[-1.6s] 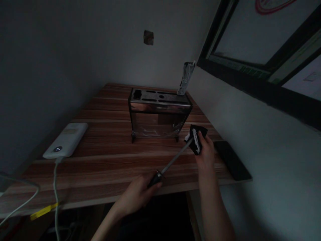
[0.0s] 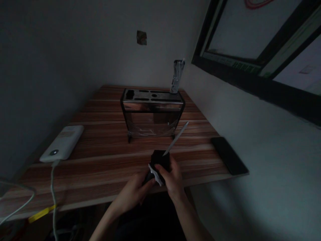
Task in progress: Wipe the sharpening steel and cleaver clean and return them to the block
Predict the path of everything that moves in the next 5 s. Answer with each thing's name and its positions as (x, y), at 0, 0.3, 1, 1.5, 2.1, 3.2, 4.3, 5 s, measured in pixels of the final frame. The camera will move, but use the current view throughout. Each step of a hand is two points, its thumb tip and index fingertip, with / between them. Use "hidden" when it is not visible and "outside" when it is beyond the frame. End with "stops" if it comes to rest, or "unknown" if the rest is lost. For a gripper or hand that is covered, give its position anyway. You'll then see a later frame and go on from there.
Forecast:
sharpening steel with black handle: (167, 153) (167, 152) (163, 160) (167, 160) (168, 162) (168, 154) (166, 158) (166, 160)
black cloth with white edge: (159, 165) (160, 165) (173, 149) (192, 133) (195, 134) (160, 167) (180, 145) (192, 133)
left hand: (157, 179)/(156, 181) (157, 179)/(156, 181) (157, 179)/(154, 185) (157, 181)/(155, 185) (156, 182)/(153, 188) (157, 180)/(157, 183) (157, 179)/(155, 184) (156, 181)/(155, 185)
right hand: (155, 165)/(158, 155) (156, 163)/(159, 154) (171, 145)/(174, 140) (191, 129)/(192, 127) (195, 129)/(195, 129) (155, 168)/(158, 157) (178, 140)/(178, 138) (192, 127)/(192, 126)

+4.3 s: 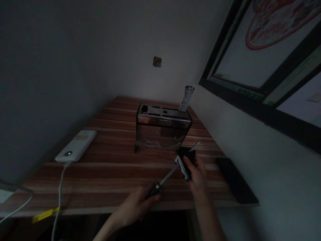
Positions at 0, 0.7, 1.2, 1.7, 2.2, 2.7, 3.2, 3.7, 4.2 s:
sharpening steel with black handle: (170, 173) (170, 175) (164, 174) (169, 167) (169, 167) (172, 164) (169, 173) (171, 174) (168, 172)
black cloth with white edge: (185, 161) (197, 150) (174, 164) (162, 180) (162, 180) (166, 175) (185, 159) (199, 147) (185, 156)
left hand: (160, 195)/(157, 200) (158, 197)/(157, 201) (158, 193)/(157, 196) (159, 193)/(160, 194) (160, 194)/(158, 196) (158, 194)/(161, 191) (158, 196)/(158, 196) (158, 197)/(157, 195) (159, 195)/(156, 201)
right hand: (184, 156)/(184, 154) (198, 144)/(198, 143) (173, 159)/(174, 156) (158, 179)/(163, 169) (158, 179)/(162, 169) (163, 172)/(166, 164) (183, 154)/(184, 151) (200, 141)/(200, 140) (185, 151)/(183, 149)

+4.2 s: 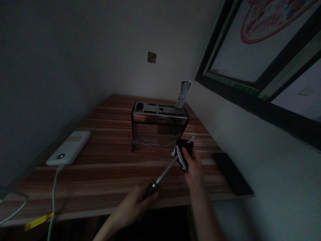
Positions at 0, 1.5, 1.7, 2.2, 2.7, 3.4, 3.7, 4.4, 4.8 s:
sharpening steel with black handle: (167, 169) (170, 162) (174, 158) (167, 171) (168, 171) (163, 173) (168, 167) (172, 167) (169, 175)
black cloth with white edge: (183, 153) (164, 175) (168, 171) (186, 153) (196, 143) (172, 164) (161, 179) (166, 179) (180, 167)
left hand: (158, 193)/(155, 199) (159, 193)/(159, 193) (159, 193)/(158, 192) (157, 194)/(156, 195) (158, 195)/(156, 198) (158, 193)/(155, 197) (157, 193)/(155, 198) (159, 195)/(162, 190) (159, 195)/(156, 200)
right hand: (183, 148)/(181, 146) (160, 173)/(162, 164) (165, 168)/(167, 160) (185, 148)/(184, 145) (198, 137)/(197, 136) (169, 161)/(170, 156) (156, 179)/(161, 168) (164, 176)/(166, 167) (178, 163)/(179, 161)

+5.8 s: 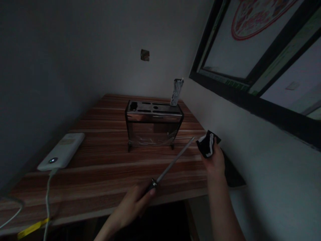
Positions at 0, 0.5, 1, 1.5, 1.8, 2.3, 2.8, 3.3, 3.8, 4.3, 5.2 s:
black cloth with white edge: (208, 144) (185, 166) (174, 174) (166, 177) (163, 180) (163, 178) (162, 177) (161, 179) (162, 178) (173, 165) (192, 144)
left hand: (154, 189)/(154, 196) (152, 187)/(154, 192) (153, 189)/(152, 190) (158, 191)/(159, 187) (156, 193)/(158, 185) (156, 192)/(160, 187) (155, 191)/(159, 187) (154, 192)/(156, 192) (155, 191)/(158, 189) (156, 191)/(156, 194) (156, 191)/(157, 191)
right hand: (214, 137)/(211, 136) (192, 158)/(187, 157) (182, 169)/(178, 166) (169, 176)/(169, 170) (159, 180)/(162, 172) (159, 177)/(161, 169) (157, 177)/(162, 169) (155, 176)/(159, 168) (157, 176)/(160, 168) (169, 161)/(171, 157) (193, 137)/(193, 136)

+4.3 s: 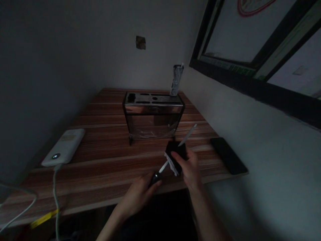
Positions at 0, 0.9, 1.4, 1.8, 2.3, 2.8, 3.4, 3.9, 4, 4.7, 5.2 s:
sharpening steel with black handle: (166, 164) (171, 161) (171, 163) (164, 169) (171, 156) (173, 157) (165, 169) (171, 161) (171, 161) (171, 162) (165, 163)
black cloth with white edge: (175, 156) (194, 134) (191, 140) (172, 160) (164, 168) (166, 169) (175, 163) (188, 145) (191, 141) (195, 137) (174, 155)
left hand: (159, 181)/(159, 184) (159, 181)/(160, 181) (159, 182)/(160, 181) (159, 181)/(161, 178) (159, 181)/(161, 176) (159, 181)/(162, 174) (160, 182)/(162, 176) (158, 181)/(160, 181) (158, 181)/(160, 181) (159, 182)/(160, 180) (158, 180)/(160, 177)
right hand: (171, 153)/(173, 149) (195, 127)/(195, 127) (191, 134)/(190, 134) (168, 157)/(168, 155) (158, 168)/(163, 160) (161, 167)/(164, 160) (169, 159)/(172, 155) (186, 138)/(185, 139) (190, 134)/(189, 134) (197, 129)/(196, 129) (171, 150)/(171, 149)

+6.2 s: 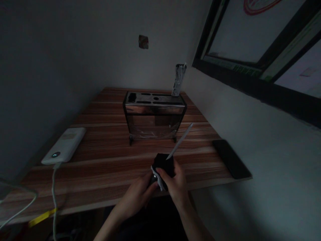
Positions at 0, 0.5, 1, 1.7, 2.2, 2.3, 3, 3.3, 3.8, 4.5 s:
sharpening steel with black handle: (169, 157) (171, 154) (168, 162) (170, 162) (170, 163) (169, 162) (170, 157) (171, 157) (175, 154) (170, 163)
black cloth with white edge: (162, 169) (165, 165) (181, 149) (194, 135) (186, 145) (180, 151) (163, 169) (163, 169) (170, 166) (192, 140)
left hand: (157, 181)/(160, 176) (158, 181)/(161, 175) (157, 181)/(159, 182) (157, 182)/(159, 184) (157, 183)/(159, 183) (158, 182)/(159, 181) (158, 183)/(160, 177) (157, 183)/(160, 177) (159, 182)/(162, 177) (158, 182)/(159, 183)
right hand: (157, 168)/(160, 159) (161, 163)/(163, 156) (179, 143)/(178, 143) (197, 126)/(196, 126) (186, 138)/(185, 139) (179, 144)/(178, 146) (157, 167)/(160, 160) (159, 168)/(161, 161) (167, 160)/(167, 159) (192, 131)/(190, 132)

